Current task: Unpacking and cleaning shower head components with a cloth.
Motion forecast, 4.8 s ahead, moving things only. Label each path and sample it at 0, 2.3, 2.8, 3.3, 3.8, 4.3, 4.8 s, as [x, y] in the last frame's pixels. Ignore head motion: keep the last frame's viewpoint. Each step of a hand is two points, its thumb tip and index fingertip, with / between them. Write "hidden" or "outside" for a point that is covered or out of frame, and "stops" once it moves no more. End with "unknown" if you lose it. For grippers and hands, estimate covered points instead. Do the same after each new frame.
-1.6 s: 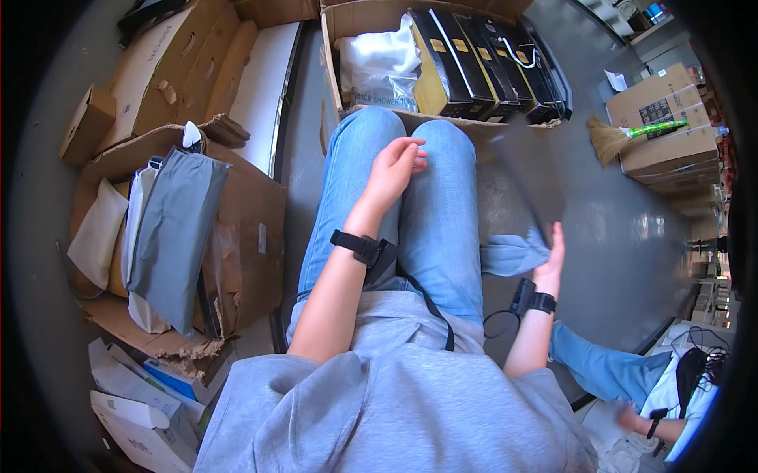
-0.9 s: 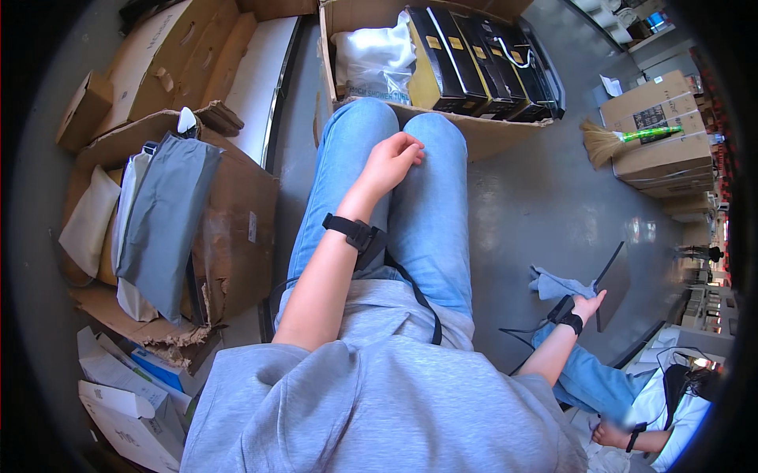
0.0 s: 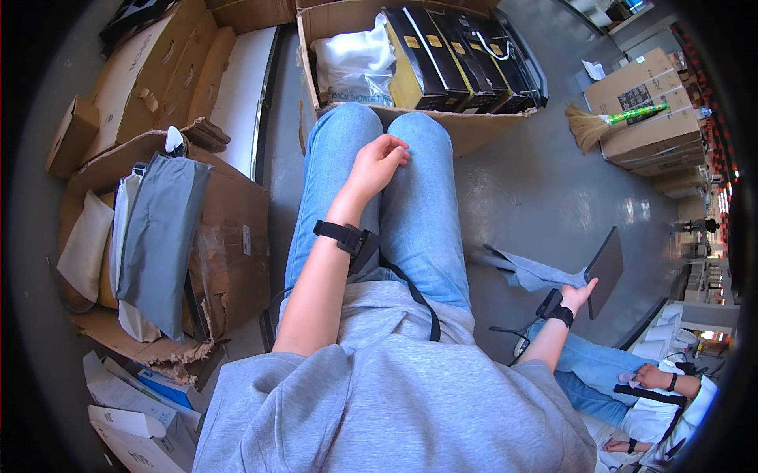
square gray metal shower head: [605, 271] [594, 262] [591, 251] [653, 252] hidden hidden hidden
blue-gray cleaning cloth: [533, 272] [527, 281] [525, 281] [540, 273] [503, 222] [487, 187] [499, 214]
right hand: [598, 278]/[585, 268] [586, 280]/[576, 269] [585, 275]/[577, 267] [599, 276]/[590, 261] [528, 206]/[526, 182] [499, 191]/[500, 168] [518, 220]/[522, 200]

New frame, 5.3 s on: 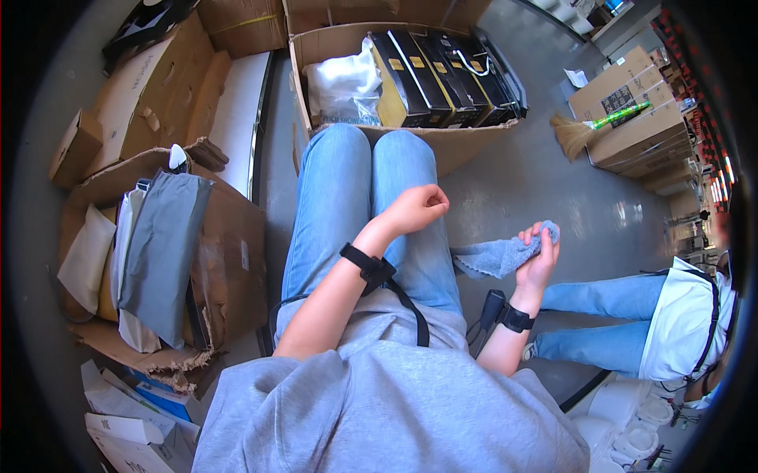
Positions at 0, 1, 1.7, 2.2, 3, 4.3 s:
blue-gray cleaning cloth: [503, 254] [502, 271] [506, 269] [507, 262] [503, 278] [503, 282]
gray fabric pouch: [165, 254] [165, 254] [165, 254] [165, 254] [162, 257] [112, 280]
long white fabric pouches: [126, 263] [126, 263] [126, 263] [126, 263] [126, 263] [140, 250]
left hand: [444, 209]/[443, 207] [427, 193]/[430, 192] [434, 196]/[437, 195] [431, 201]/[434, 199] [186, 240]/[172, 228] [171, 269]/[165, 262]
right hand: [545, 229]/[543, 229] [545, 244]/[546, 244] [547, 244]/[548, 243] [557, 241]/[555, 240] [545, 257]/[543, 256] [542, 260]/[541, 259]

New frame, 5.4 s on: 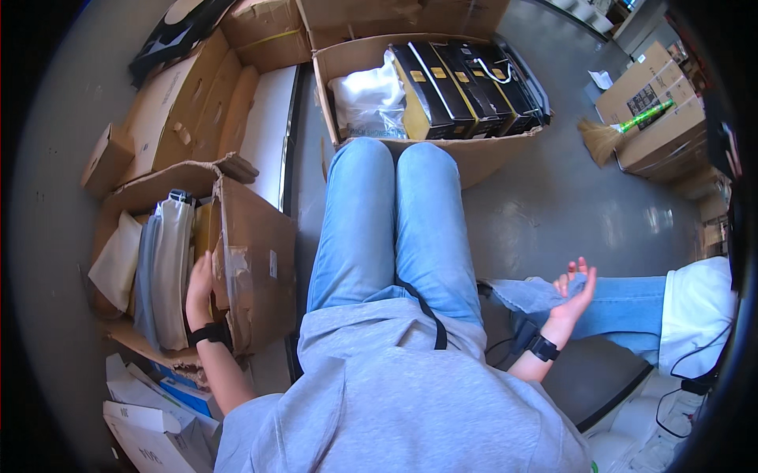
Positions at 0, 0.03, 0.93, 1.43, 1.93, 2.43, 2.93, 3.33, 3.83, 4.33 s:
blue-gray cleaning cloth: [531, 292] [535, 293] [541, 304] [526, 287] [538, 288] [538, 285] [533, 280] [532, 284] [532, 294] [545, 290]
long white fabric pouches: [173, 270] [173, 270] [173, 270] [173, 270] [173, 270] [173, 270] [173, 270] [171, 258] [169, 250] [173, 272]
left hand: [213, 260]/[219, 258] [208, 254]/[212, 251] [308, 267]/[303, 246] [238, 288]/[207, 272] [243, 273]/[209, 274] [240, 270]/[211, 275] [246, 277]/[211, 274] [186, 285]/[172, 278] [185, 281]/[165, 270] [306, 370]/[308, 366]
right hand: [590, 269]/[578, 261] [599, 271]/[585, 259] [604, 271]/[599, 268] [577, 252]/[573, 252] [598, 262]/[593, 259] [601, 263]/[596, 259] [600, 254]/[593, 257] [597, 250]/[591, 250] [597, 283]/[597, 277] [597, 242]/[592, 248]

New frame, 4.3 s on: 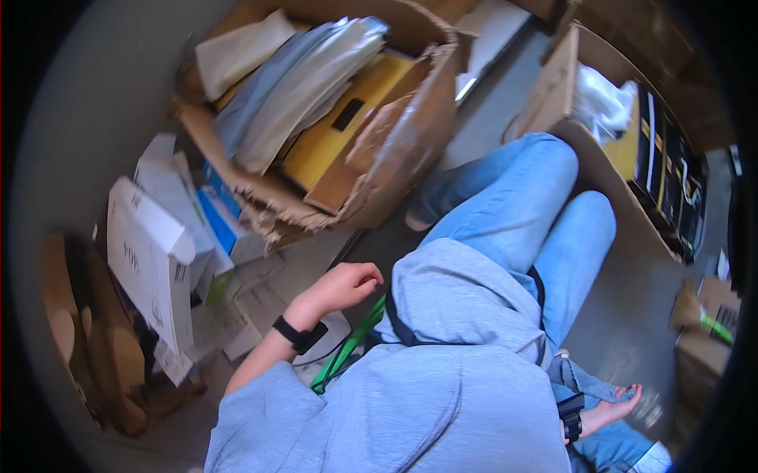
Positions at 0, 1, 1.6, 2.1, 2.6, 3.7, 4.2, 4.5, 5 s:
square gray metal shower head: hidden hidden hidden [643, 390] [630, 395] [569, 238] [560, 236] [555, 231] [556, 231]
blue-gray cleaning cloth: [586, 381] [639, 351] [633, 351] [571, 373] [565, 385] [590, 330] hidden hidden hidden
left hand: [375, 286]/[377, 281] [296, 354]/[283, 359] [306, 340]/[303, 340] [337, 275]/[338, 272] [373, 248]/[378, 237] [533, 194]/[522, 184] [525, 195]/[514, 186] stops

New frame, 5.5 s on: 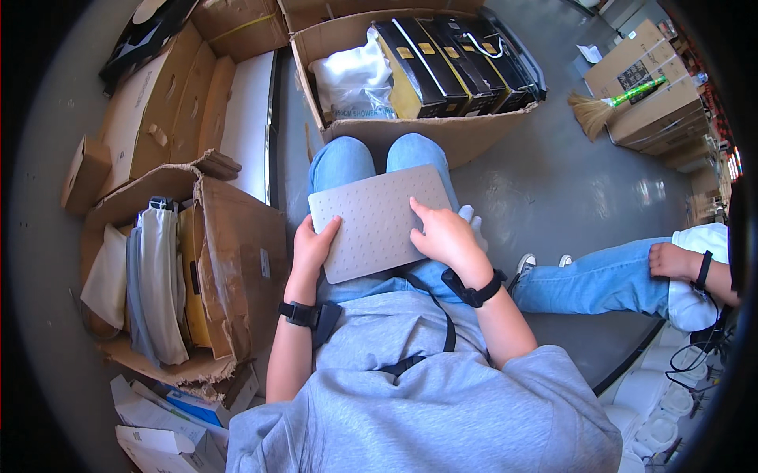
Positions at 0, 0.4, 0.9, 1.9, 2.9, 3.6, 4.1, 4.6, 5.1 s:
square gray metal shower head: [379, 223] [380, 222] [379, 222] [386, 221] [377, 242] [373, 213] [367, 231] [368, 214] [365, 213]
blue-gray cleaning cloth: [473, 225] [469, 236] [462, 245] [567, 140] [400, 185] [425, 213] [419, 183] [428, 206] [425, 209]
left hand: [338, 219]/[331, 214] [339, 217]/[331, 213] [338, 217]/[331, 213] [338, 215]/[331, 212] [313, 211]/[328, 217] stops
right hand: [419, 232]/[414, 200] [406, 259]/[400, 227] [392, 281]/[384, 254] [607, 50]/[577, 29] [345, 215]/[343, 198] [385, 246]/[384, 227] [362, 196]/[362, 186] [387, 230]/[389, 217] [373, 230]/[385, 212]

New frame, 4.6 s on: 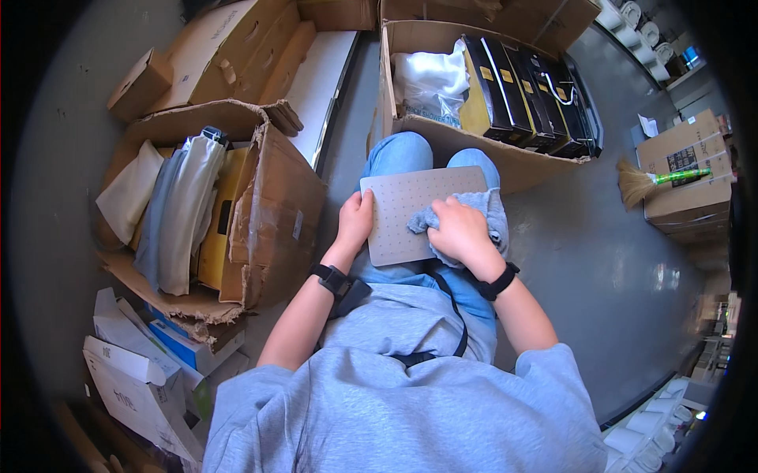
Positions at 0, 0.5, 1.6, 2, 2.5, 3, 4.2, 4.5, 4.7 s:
square gray metal shower head: [417, 208] [414, 207] [404, 198] [394, 228] [393, 228] [395, 223] [387, 222] [408, 207] [420, 198]
blue-gray cleaning cloth: [474, 219] [469, 221] [467, 220] [450, 200] [457, 194] [455, 202] [448, 190] [459, 204] [455, 218]
right hand: [429, 229]/[435, 218] [416, 225]/[431, 213] [399, 256]/[410, 233] [392, 209]/[396, 194] [390, 219]/[404, 197] [396, 220]/[403, 202] [378, 183]/[394, 172] [387, 234]/[402, 216] [389, 245]/[404, 222]

